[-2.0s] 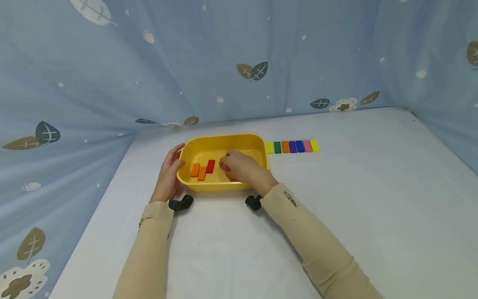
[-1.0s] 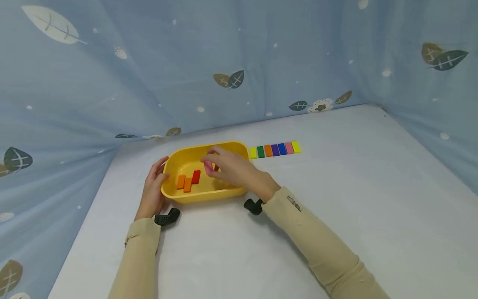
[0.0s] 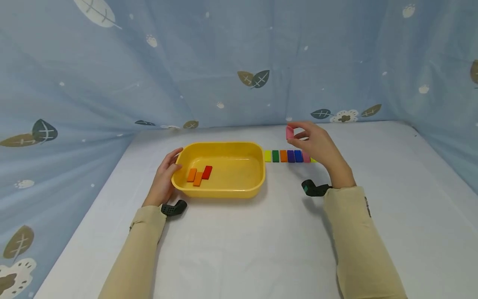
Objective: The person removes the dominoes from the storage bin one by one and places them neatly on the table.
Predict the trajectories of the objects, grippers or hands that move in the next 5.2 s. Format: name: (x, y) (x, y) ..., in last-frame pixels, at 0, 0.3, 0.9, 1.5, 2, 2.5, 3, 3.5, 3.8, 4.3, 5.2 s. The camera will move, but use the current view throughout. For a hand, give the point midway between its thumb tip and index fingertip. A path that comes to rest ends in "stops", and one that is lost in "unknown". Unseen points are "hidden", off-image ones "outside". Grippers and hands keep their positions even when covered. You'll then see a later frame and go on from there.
pink domino: (290, 133) (305, 140) (320, 153) stops
right hand: (288, 133) (303, 139) (318, 151) (326, 153) (325, 155) (323, 156) (324, 154) (328, 144) (320, 128) (280, 129) (221, 173)

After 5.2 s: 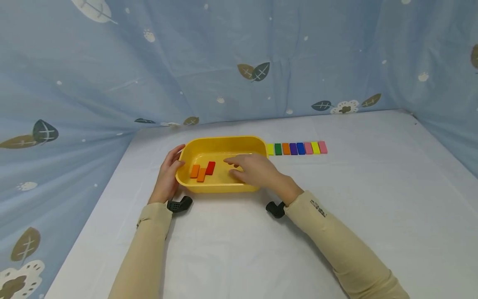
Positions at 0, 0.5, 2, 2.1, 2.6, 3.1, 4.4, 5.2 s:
red domino: (211, 168) (211, 168) (212, 166) (212, 166) hidden hidden (208, 176) (221, 171)
right hand: (225, 168) (208, 172) (205, 177) (205, 177) (207, 181) (205, 180) (199, 187) (214, 172)

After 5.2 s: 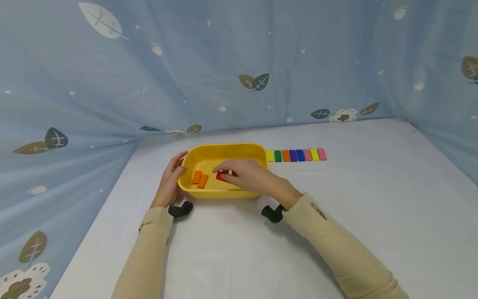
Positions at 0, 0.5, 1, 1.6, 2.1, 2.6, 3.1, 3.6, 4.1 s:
red domino: (223, 177) (252, 163) (280, 147) (312, 141) (328, 148) (331, 153) stops
right hand: (216, 177) (247, 162) (276, 143) (311, 135) (328, 142) (334, 149) stops

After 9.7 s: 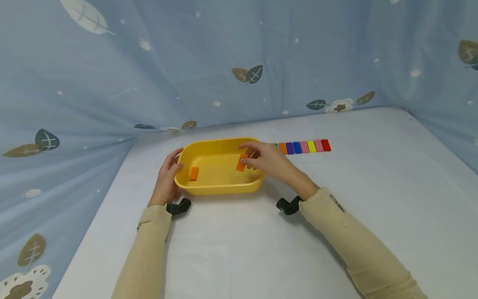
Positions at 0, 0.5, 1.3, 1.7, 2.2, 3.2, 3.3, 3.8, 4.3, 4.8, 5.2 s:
orange domino: (243, 162) (262, 147) (302, 131) (310, 131) (329, 130) (335, 140) stops
right hand: (237, 157) (256, 141) (303, 124) (311, 125) (332, 126) (338, 136) (338, 137) (336, 140) stops

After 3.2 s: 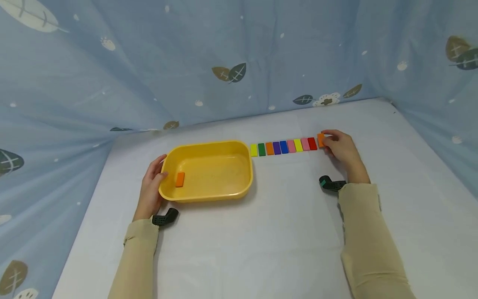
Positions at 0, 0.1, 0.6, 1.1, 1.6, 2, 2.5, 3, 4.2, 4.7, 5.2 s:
right hand: (324, 134) (324, 135) (323, 139) (324, 137) (322, 138) (321, 138) (326, 131) (283, 124) (170, 183) (170, 194) (171, 194)

